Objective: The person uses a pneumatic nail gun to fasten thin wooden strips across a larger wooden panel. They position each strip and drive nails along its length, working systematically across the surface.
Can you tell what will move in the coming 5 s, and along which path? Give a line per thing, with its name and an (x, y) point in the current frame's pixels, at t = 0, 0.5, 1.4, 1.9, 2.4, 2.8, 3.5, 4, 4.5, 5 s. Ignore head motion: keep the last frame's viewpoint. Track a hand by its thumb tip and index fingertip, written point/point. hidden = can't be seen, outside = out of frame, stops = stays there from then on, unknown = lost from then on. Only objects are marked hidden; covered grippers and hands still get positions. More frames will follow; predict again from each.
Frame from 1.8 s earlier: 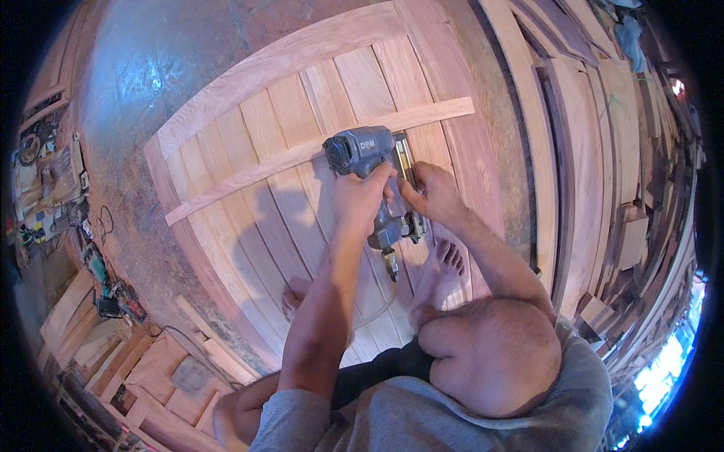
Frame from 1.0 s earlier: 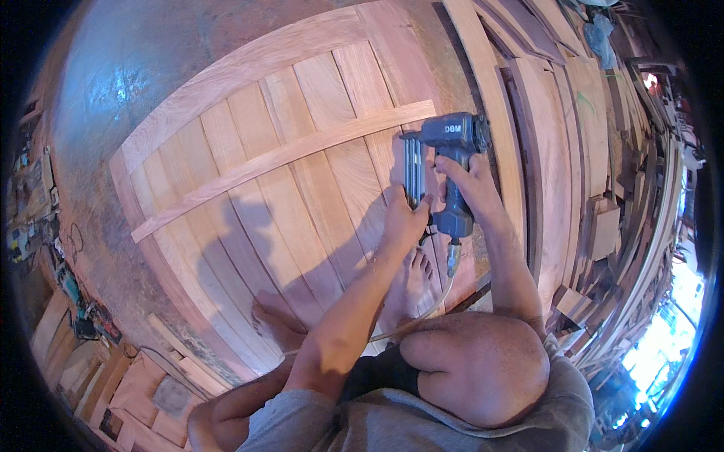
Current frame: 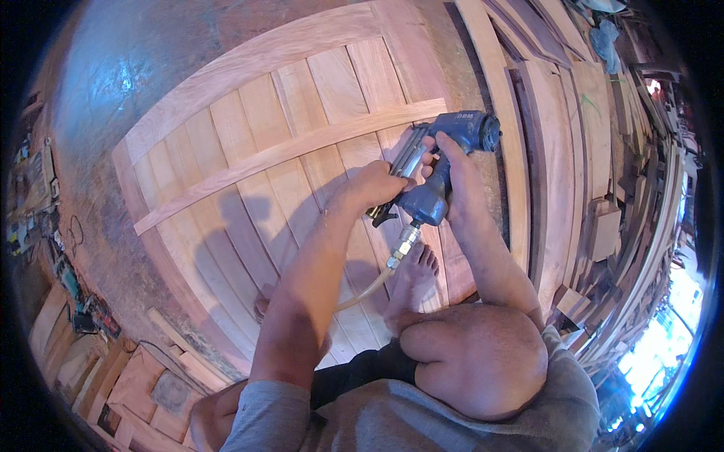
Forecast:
blue pneumatic nail gun with air hose: (436, 162) (427, 170) (415, 169) (375, 179) (375, 180) (340, 192) (323, 209) (305, 206) (305, 203) (274, 218)
left hand: (405, 185)/(393, 187) (396, 196)/(381, 198) (388, 197)/(367, 197) (353, 209)/(338, 209) (351, 211)/(337, 208) (324, 221)/(313, 216) (300, 241)/(290, 240) (291, 233)/(284, 232) (290, 230)/(284, 232) (265, 241)/(262, 239)
right hand: (439, 139)/(432, 141) (425, 152)/(418, 152) (411, 155)/(407, 150) (367, 166)/(357, 169) (362, 168)/(356, 171) (325, 183)/(318, 182) (305, 206)/(302, 207) (291, 195)/(291, 190) (289, 190)/(291, 188) (251, 212)/(254, 205)

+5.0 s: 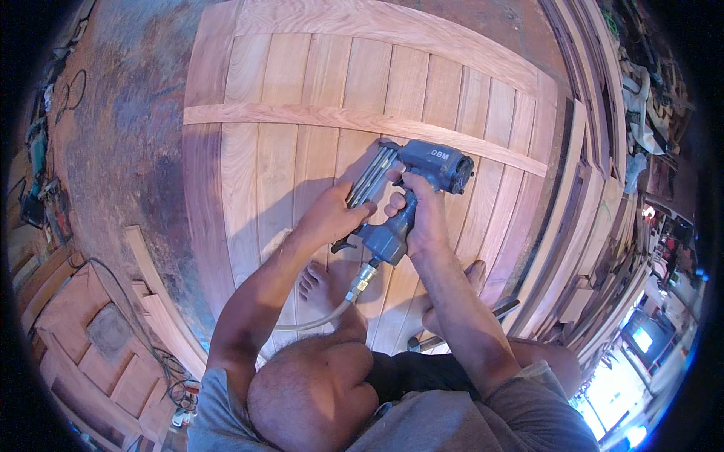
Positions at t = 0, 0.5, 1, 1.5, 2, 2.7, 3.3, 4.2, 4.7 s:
blue pneumatic nail gun with air hose: (407, 190) (404, 186) (369, 180) (357, 183) (332, 177) (320, 176) (296, 172) (297, 208) (220, 347)
thin wooden strip: (373, 123) (373, 123) (373, 123) (373, 123) (373, 123) (373, 123) (373, 123) (373, 123) (370, 90)
left hand: (371, 207)/(354, 201) (366, 205)/(350, 199) (338, 201)/(323, 196) (321, 197)/(310, 190) (295, 201)/(289, 193) (287, 201)/(281, 199) (269, 199)/(263, 197) (275, 238)/(275, 225) (240, 354)/(237, 352)
right hand: (406, 174)/(400, 168) (395, 170)/(393, 168) (360, 163)/(353, 165) (351, 156)/(342, 163) (319, 160)/(307, 161) (297, 162)/(294, 162) (270, 160)/(271, 156) (272, 237)/(277, 231) (408, 130)/(412, 112)

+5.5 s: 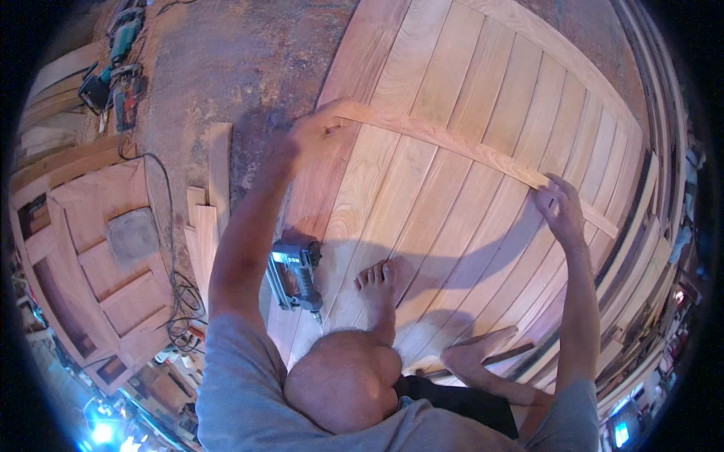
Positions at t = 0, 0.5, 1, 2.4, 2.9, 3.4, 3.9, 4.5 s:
blue pneumatic nail gun with air hose: (297, 271) (297, 271) (297, 271) (297, 271) (291, 266) (266, 278) (306, 198) (309, 197)
thin wooden strip: (481, 153) (474, 185) (480, 184) (478, 187) (478, 190) stops
left hand: (340, 128)/(341, 103) (312, 134)/(313, 126) (298, 114)/(295, 113) (318, 126)/(312, 123) (307, 271)/(266, 261) (278, 266)/(261, 254) (307, 164)/(308, 167) (310, 164)/(311, 173)
right hand: (545, 194)/(546, 185) (533, 227)/(531, 219) (521, 223)/(519, 212) (532, 231)/(531, 222) (477, 220)/(476, 208) (466, 213)/(465, 201) (468, 215)/(462, 194) (465, 216)/(464, 200)

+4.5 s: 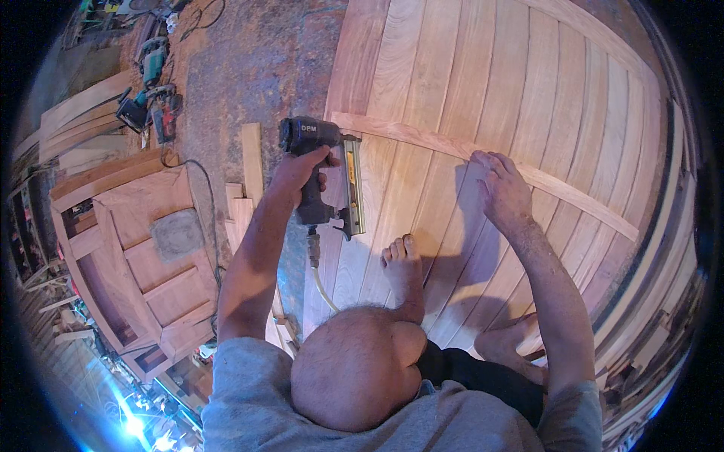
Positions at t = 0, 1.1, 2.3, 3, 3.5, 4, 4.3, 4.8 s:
blue pneumatic nail gun with air hose: (320, 169) (352, 172) (387, 184) (389, 180) (392, 178) (428, 192) (426, 193) (444, 204)
left hand: (327, 147)/(330, 156) (360, 158)/(359, 161) (403, 182)/(398, 179) (398, 179)/(394, 179) (401, 180)/(397, 176) (438, 189)/(437, 190) (438, 191)/(436, 192) (459, 203)/(456, 202)
right hand: (484, 184)/(480, 168) (481, 185)/(485, 181) (485, 190)/(483, 181) (486, 188)/(483, 181) (488, 193)/(479, 172) (444, 216)/(457, 202) (441, 207)/(457, 199) (457, 214)/(473, 204)

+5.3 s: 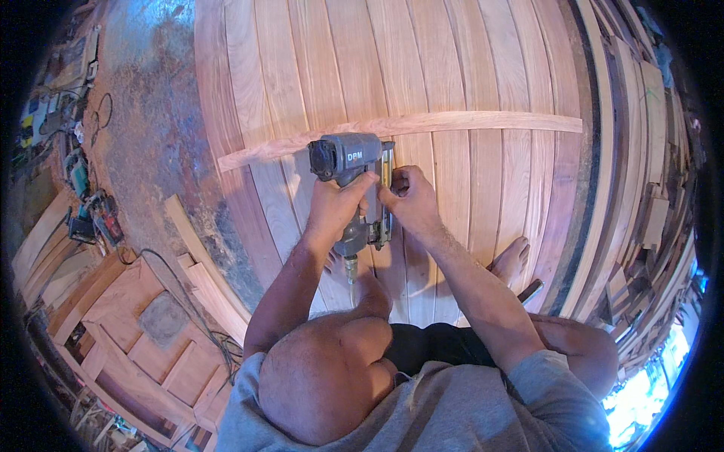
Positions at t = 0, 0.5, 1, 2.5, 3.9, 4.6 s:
blue pneumatic nail gun with air hose: (355, 182) (379, 175) (390, 169) (429, 177) (457, 166) (494, 164)
left hand: (371, 175)/(370, 176) (397, 173)/(394, 177) (407, 161)/(399, 165) (451, 166)/(439, 161) (478, 161)/(473, 157) (519, 156)/(518, 162)
right hand: (383, 188)/(399, 174) (402, 186)/(415, 174) (410, 180)/(423, 171) (450, 181)/(460, 175) (477, 174)/(486, 169) (509, 173)/(516, 170)

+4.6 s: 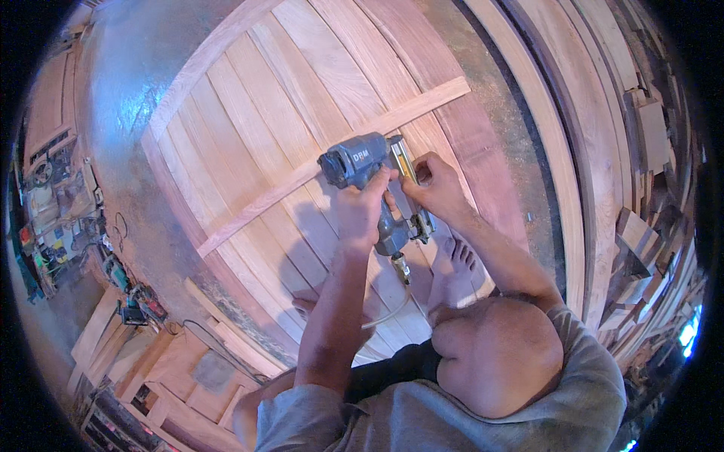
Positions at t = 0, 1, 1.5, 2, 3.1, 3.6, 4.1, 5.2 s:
blue pneumatic nail gun with air hose: (373, 184) (449, 192) (478, 153) (477, 149) (449, 167) (448, 166) (450, 164) (400, 191)
left hand: (385, 168)/(392, 172) (422, 196)/(405, 178) (459, 177)/(439, 168) (460, 175)/(444, 173) (433, 191)/(417, 189) (435, 191)/(420, 191) (436, 190)/(421, 191) (394, 213)/(385, 213)
right hand: (404, 181)/(420, 171) (457, 175)/(456, 170) (481, 132)/(474, 137) (474, 121)/(466, 131) (438, 147)/(433, 140) (437, 148)/(433, 145) (439, 144)/(437, 144) (381, 181)/(379, 191)

